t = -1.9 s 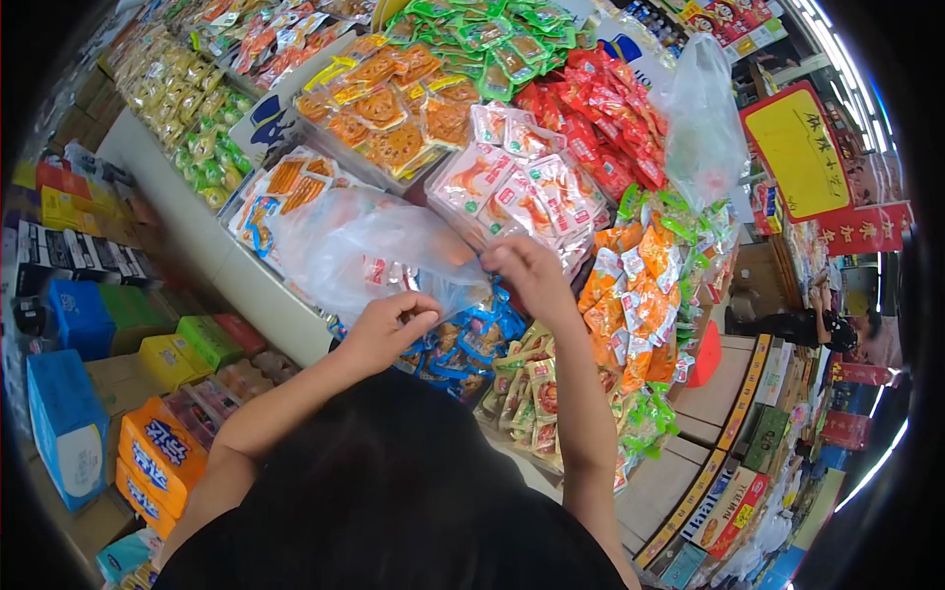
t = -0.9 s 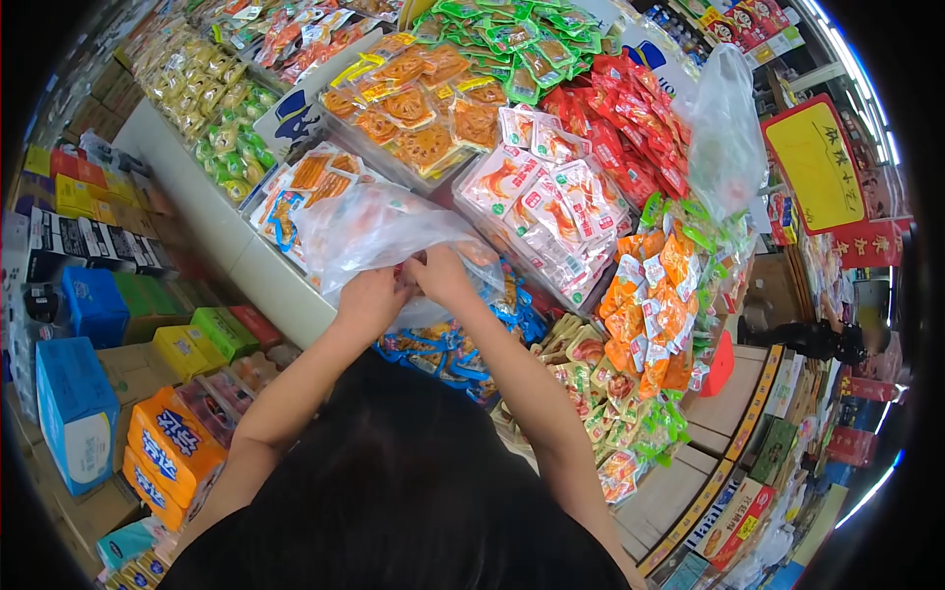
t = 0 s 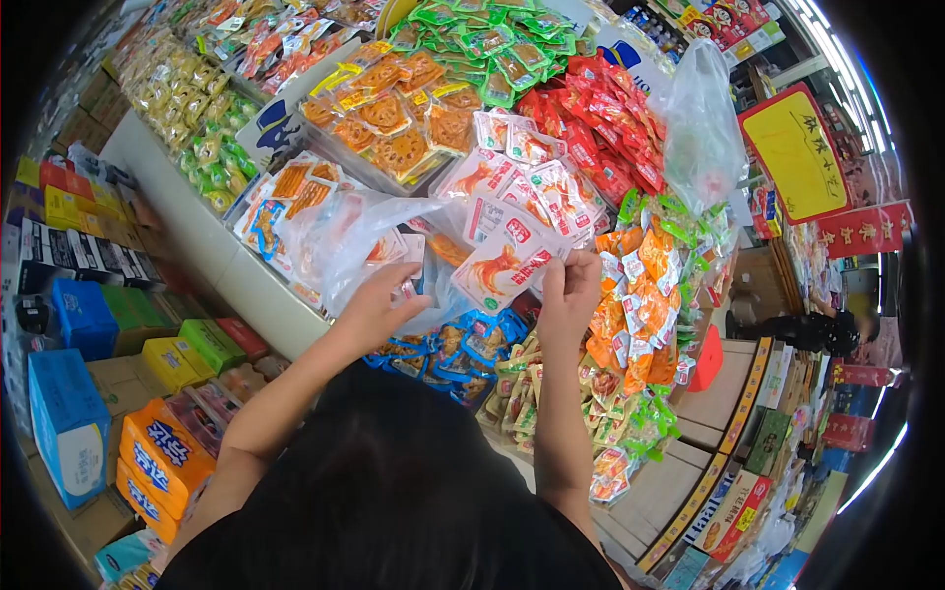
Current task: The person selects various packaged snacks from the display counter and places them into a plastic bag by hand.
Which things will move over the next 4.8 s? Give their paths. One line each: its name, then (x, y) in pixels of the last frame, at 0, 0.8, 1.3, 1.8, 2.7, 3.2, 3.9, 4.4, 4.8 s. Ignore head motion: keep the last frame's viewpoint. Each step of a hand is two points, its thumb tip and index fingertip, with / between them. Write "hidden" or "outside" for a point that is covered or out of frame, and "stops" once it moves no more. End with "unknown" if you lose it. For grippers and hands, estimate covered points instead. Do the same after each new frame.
pink and white snack packet: (505, 263) (458, 311) (555, 254) (515, 237) stops
pink and white snack packet: hidden hidden (456, 320) (458, 323) (465, 333) (562, 234) (553, 202) hidden hidden
pink and white snack packet: hidden (434, 293) (437, 293) (438, 291) (444, 303) (444, 315) (470, 321) (544, 190) (535, 182)
pink and white snack packet: hidden hidden hidden hidden hidden (483, 336) (474, 363) (459, 354) (463, 348)
left hand: (424, 306)/(415, 259) (451, 312)/(458, 297) (445, 310)/(453, 301) (445, 313)/(451, 305) (443, 310)/(452, 309) (440, 303)/(452, 309) (459, 330)/(464, 333) (448, 329)/(457, 329) (453, 325)/(461, 325)
right hand: (548, 263)/(555, 262) (481, 310)/(491, 301) (579, 233)/(577, 236) (528, 239)/(533, 227) (495, 322)/(498, 321) (602, 240)/(591, 242) (486, 307)/(489, 304) (564, 225)/(574, 216) (489, 337)/(486, 334)

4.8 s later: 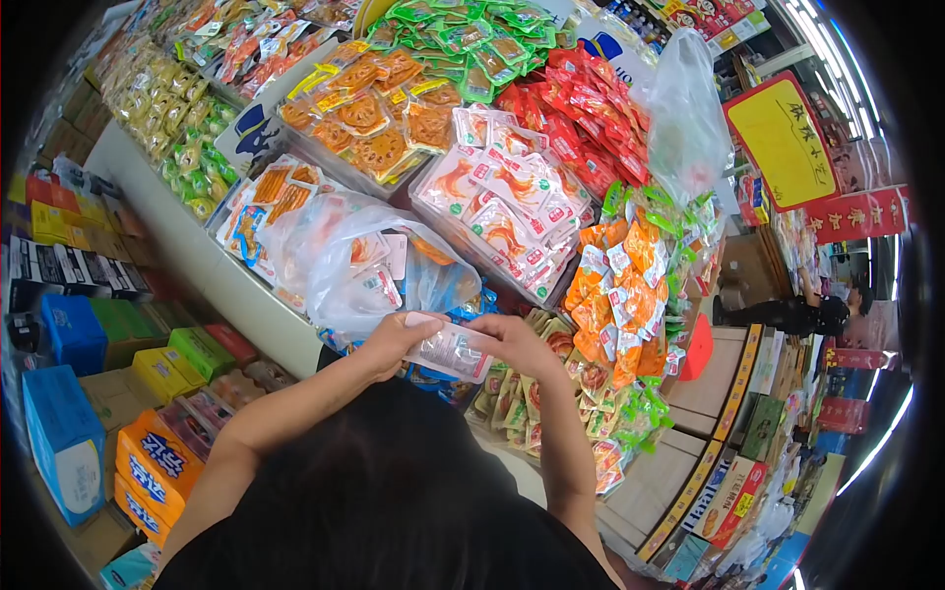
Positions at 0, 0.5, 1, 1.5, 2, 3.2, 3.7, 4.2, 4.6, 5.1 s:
translucent plastic bag: (362, 261) (362, 261) (362, 261) (364, 263) (370, 257) (364, 258) (339, 263) (364, 263) stops
pink and white snack packet: (449, 348) (527, 231) (542, 164) (542, 164) (542, 164) hidden hidden hidden hidden hidden
pink and white snack packet: hidden hidden hidden hidden hidden hidden (437, 282) (538, 174) (530, 171) (530, 171)
left hand: (437, 325)/(445, 325) (424, 314)/(435, 317) (424, 310)/(435, 309) (379, 271)/(376, 246) (374, 272)/(380, 238) (384, 283)/(397, 262) (411, 271)/(426, 260) (395, 275)/(399, 266) (372, 255)/(363, 242) (362, 261)/(353, 251)
right hand: (474, 336)/(471, 333) (560, 230)/(561, 222) (518, 238)/(509, 239) (406, 265)/(409, 260) (390, 251)/(397, 242) (484, 274)/(482, 251) (444, 309)/(437, 294) (557, 226)/(571, 199) (429, 286)/(423, 278) (372, 291)/(377, 282)

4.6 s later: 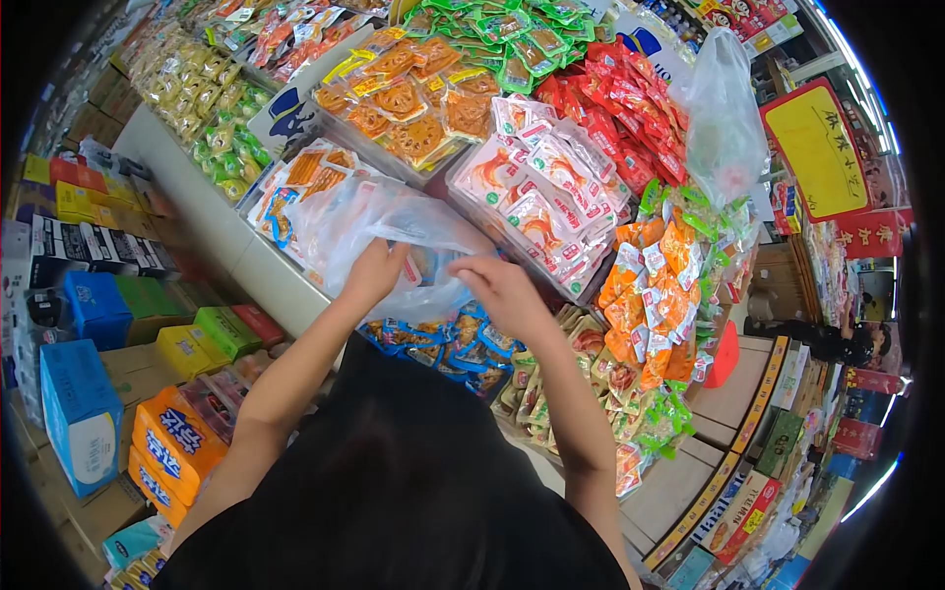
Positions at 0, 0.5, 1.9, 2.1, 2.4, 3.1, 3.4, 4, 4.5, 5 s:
translucent plastic bag: (399, 248) (395, 242) (394, 251) (385, 252) (387, 250) (394, 246) (397, 245) (381, 264) (399, 269) (412, 276)
pink and white snack packet: hidden hidden (436, 264) (441, 281) (448, 302) (589, 166) (600, 170) stops
orange and white snack packet: hidden hidden hidden hidden hidden hidden hidden (486, 270) (555, 270) (685, 296)
pink and white snack packet: hidden hidden hidden hidden hidden hidden hidden hidden (422, 288) (433, 336)
left hand: (406, 241)/(397, 228) (395, 246)/(387, 236) (423, 253)/(438, 234) (422, 280)/(435, 274) (435, 286)/(446, 289) (458, 233)/(462, 225) (457, 236)/(461, 231) (461, 262)/(462, 255) (439, 257)/(451, 268) (453, 290)/(465, 308)
right hand: (464, 275)/(457, 267) (405, 277)/(410, 269) (490, 285)/(478, 277) (480, 277)/(486, 238) (483, 297)/(482, 287) (602, 213)/(613, 195) (510, 263)/(504, 254) (512, 263)/(507, 256) (588, 269)/(578, 258) (706, 302)/(707, 297)

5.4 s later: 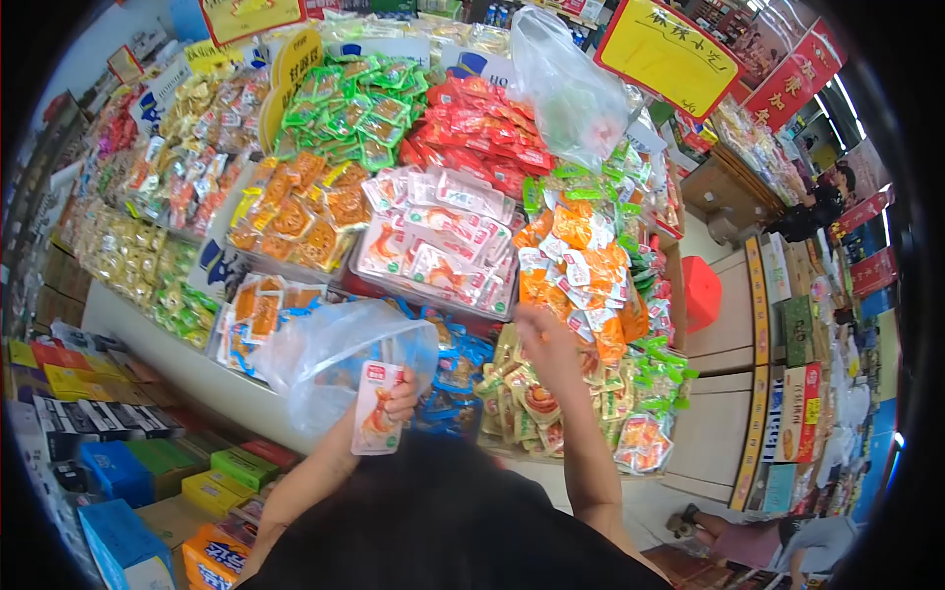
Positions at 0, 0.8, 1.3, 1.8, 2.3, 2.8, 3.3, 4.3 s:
translucent plastic bag: (347, 361) (343, 370) (318, 364) (245, 320) (237, 318) (245, 320) (237, 336) (261, 383)
pink and white snack packet: (380, 407) (396, 405) (409, 377) (418, 352) (416, 311) (389, 247) stops
left hand: (388, 363)/(408, 377) (379, 374)/(390, 359) (273, 347)/(277, 335) (171, 305)/(188, 289) (173, 303)/(191, 289) (190, 297)/(208, 291) (230, 330)/(253, 323) (281, 402)/(294, 387)
right hand: (524, 329)/(527, 313) (413, 424)/(402, 419) (410, 394)/(405, 390) (407, 366)/(402, 357) (408, 317)/(403, 311) (364, 254)/(370, 246) (274, 372)/(292, 322) (320, 356)/(312, 358)

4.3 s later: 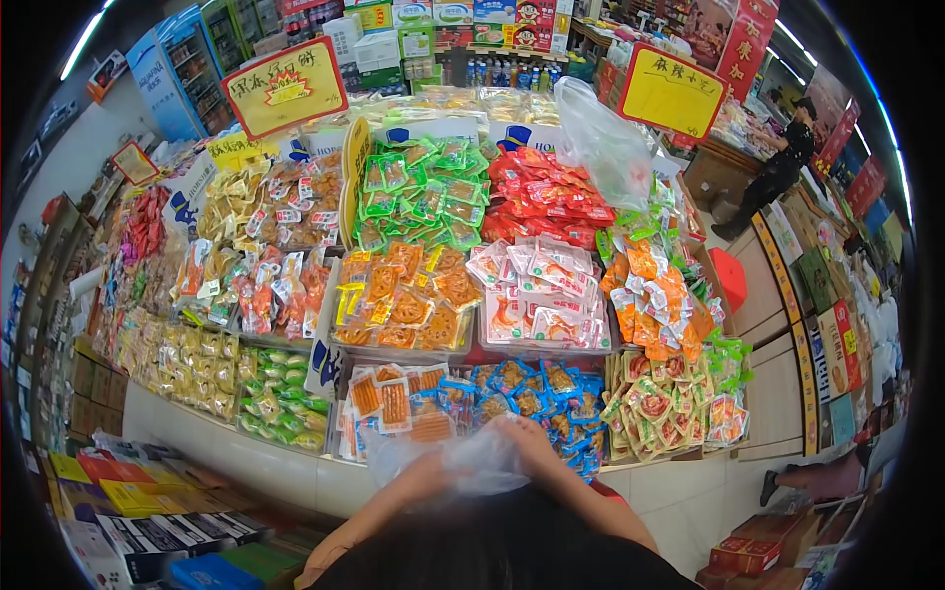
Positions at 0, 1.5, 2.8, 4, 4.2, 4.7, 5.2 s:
translucent plastic bag: (458, 462) (462, 436) (481, 437) (353, 376) (354, 376) (343, 369) (343, 369)
left hand: (471, 473)/(473, 457) (463, 452)/(453, 416) (475, 458)/(477, 430) (357, 393)/(341, 374) (370, 389)/(351, 364) (441, 308)/(430, 281) (538, 219)/(536, 197)
right hand: (500, 422)/(489, 426) (468, 438)/(479, 408) (481, 446)/(473, 430) (483, 437)/(473, 440) (498, 417)/(488, 419) (584, 254)/(582, 244) (587, 192)/(583, 177)

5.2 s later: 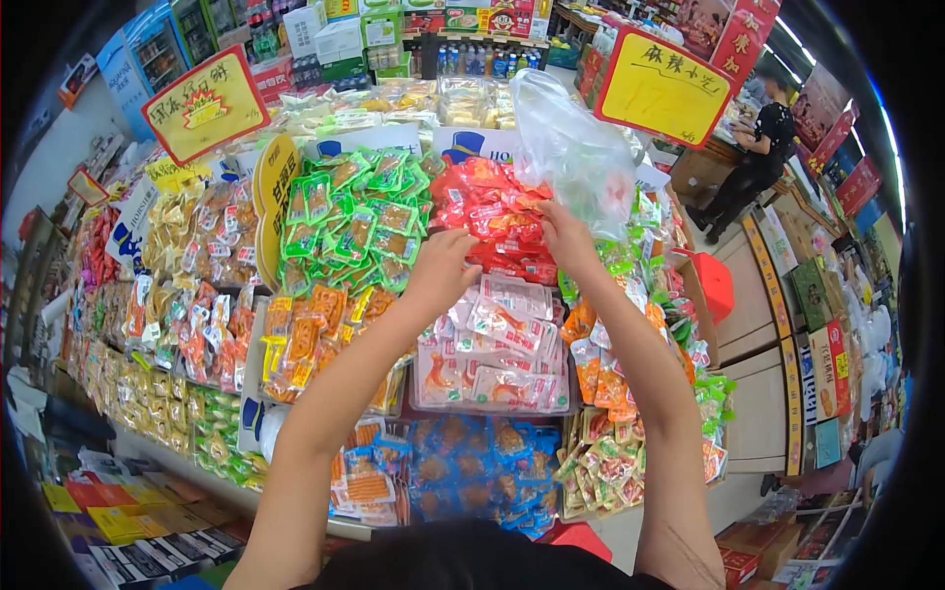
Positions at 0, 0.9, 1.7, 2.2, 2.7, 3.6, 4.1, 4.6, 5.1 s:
translucent plastic bag with a few snacks: (576, 155) (576, 155) (576, 155) (576, 155) (576, 155) (584, 148) (623, 129) (489, 319) (475, 470)
red snack packet: (529, 199) (531, 165) (501, 168) (511, 175) stops
left hand: (476, 268)/(473, 239) (494, 195)/(490, 176) (502, 180)/(495, 179) (483, 205)/(484, 195) (484, 222)/(485, 212) (469, 262)/(473, 251) (475, 285)/(482, 272) (409, 382)/(418, 358) (394, 483)/(406, 473)
right hand: (546, 226)/(542, 205) (545, 171)/(548, 166) (512, 171)/(517, 161) (528, 232)/(526, 200) (540, 210)/(540, 193) (604, 153)/(609, 144) (690, 119)/(678, 99) (586, 365)/(564, 339) (552, 501)/(544, 484)

